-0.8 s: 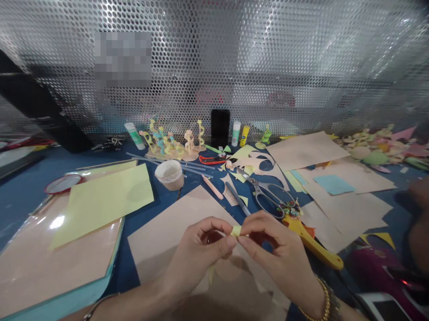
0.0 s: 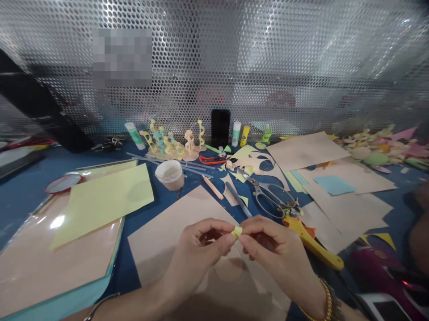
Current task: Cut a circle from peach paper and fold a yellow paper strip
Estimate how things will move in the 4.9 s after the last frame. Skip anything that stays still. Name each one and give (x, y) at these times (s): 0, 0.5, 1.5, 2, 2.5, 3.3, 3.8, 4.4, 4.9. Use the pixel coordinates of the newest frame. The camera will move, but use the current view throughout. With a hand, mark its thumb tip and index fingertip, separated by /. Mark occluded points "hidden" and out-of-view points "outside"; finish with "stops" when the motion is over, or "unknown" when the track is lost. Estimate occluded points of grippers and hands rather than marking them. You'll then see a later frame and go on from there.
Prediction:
yellow paper strip: (237, 233) (233, 241) (231, 250) (230, 247) (232, 239) (221, 240) (220, 223) (232, 234) (235, 237)
left hand: (237, 235)/(235, 232) (237, 239)/(239, 235) (233, 242)/(235, 229) (236, 234)/(241, 229) (235, 235)/(239, 229) (228, 219)/(225, 223) (220, 210)/(218, 212) (234, 231)/(233, 229) (236, 239)/(239, 232)
right hand: (240, 238)/(238, 240) (240, 234)/(240, 242) (235, 230)/(238, 241) (237, 226)/(241, 237) (237, 225)/(241, 235) outside/(205, 307) (235, 252)/(231, 251) (241, 232)/(240, 234) (241, 229)/(242, 238)

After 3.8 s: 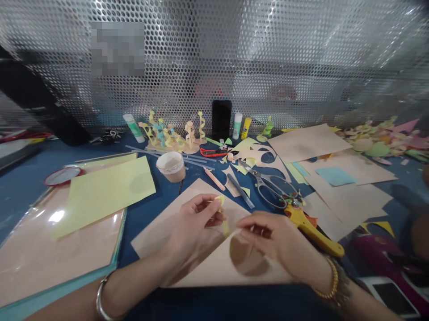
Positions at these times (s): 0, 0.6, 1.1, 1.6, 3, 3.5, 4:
yellow paper strip: (223, 212) (235, 222) (238, 225) (238, 225) (234, 238) (234, 236) (234, 234)
left hand: (223, 199)/(221, 202) (237, 220)/(236, 217) (240, 227)/(242, 220) (237, 223)/(237, 221) (239, 226)/(242, 233) stops
right hand: (239, 240)/(234, 238) (244, 220)/(243, 222) (244, 217)/(245, 226) (242, 215)/(245, 227) (241, 228)/(241, 234) stops

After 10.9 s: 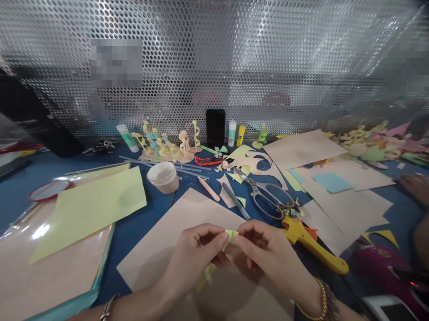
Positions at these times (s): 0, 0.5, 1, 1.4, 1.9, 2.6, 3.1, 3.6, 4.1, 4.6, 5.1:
yellow paper strip: (230, 237) (232, 236) (231, 239) (230, 241) (229, 241) (230, 244) (232, 238) (233, 237) (234, 252) (234, 254) (234, 246)
left hand: (229, 232)/(232, 239) (233, 237)/(236, 242) (234, 238)/(235, 239) (233, 238)/(232, 247) (232, 239)/(233, 249) (231, 235)/(233, 246) (235, 243)/(235, 247) (235, 241)/(232, 247) (231, 233)/(232, 242) stops
right hand: (235, 235)/(237, 243) (236, 231)/(239, 248) (235, 233)/(239, 251) (235, 238)/(237, 253) (234, 238)/(238, 250) (233, 239)/(239, 251) (235, 230)/(241, 244) (234, 235)/(235, 247) (235, 238)/(236, 248) (228, 243)/(230, 253) (229, 239)/(232, 253)

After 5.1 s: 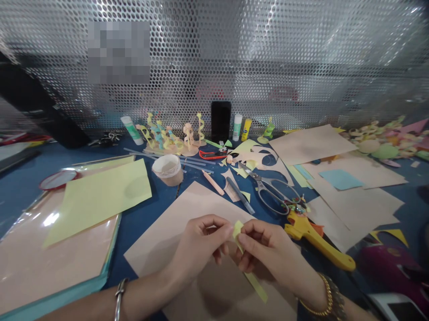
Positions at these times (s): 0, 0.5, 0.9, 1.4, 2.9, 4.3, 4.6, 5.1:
left hand: (235, 223)/(234, 235) (235, 224)/(233, 237) (232, 223)/(233, 234) (233, 225)/(234, 234) (237, 230)/(239, 234) (241, 235)/(242, 245) (241, 233)/(237, 238) (241, 231)/(238, 237)
right hand: (234, 232)/(237, 246) (235, 233)/(237, 247) (236, 230)/(238, 242) (236, 231)/(239, 243) (236, 230)/(238, 242) (239, 228)/(242, 240) (240, 226)/(246, 241) (239, 224)/(244, 241)

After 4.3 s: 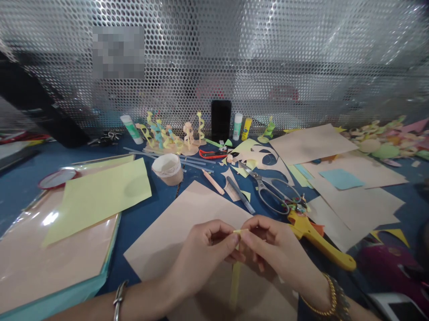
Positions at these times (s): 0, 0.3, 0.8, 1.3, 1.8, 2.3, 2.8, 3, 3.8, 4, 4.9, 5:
left hand: (241, 235)/(242, 245) (242, 233)/(238, 238) (241, 230)/(239, 237) (240, 228)/(237, 237) (239, 228)/(238, 235) (239, 229)/(239, 238) (240, 231)/(239, 237) (239, 232)/(238, 238) (237, 226)/(238, 242) (242, 233)/(239, 241) (239, 229)/(240, 237) (238, 229)/(238, 238)

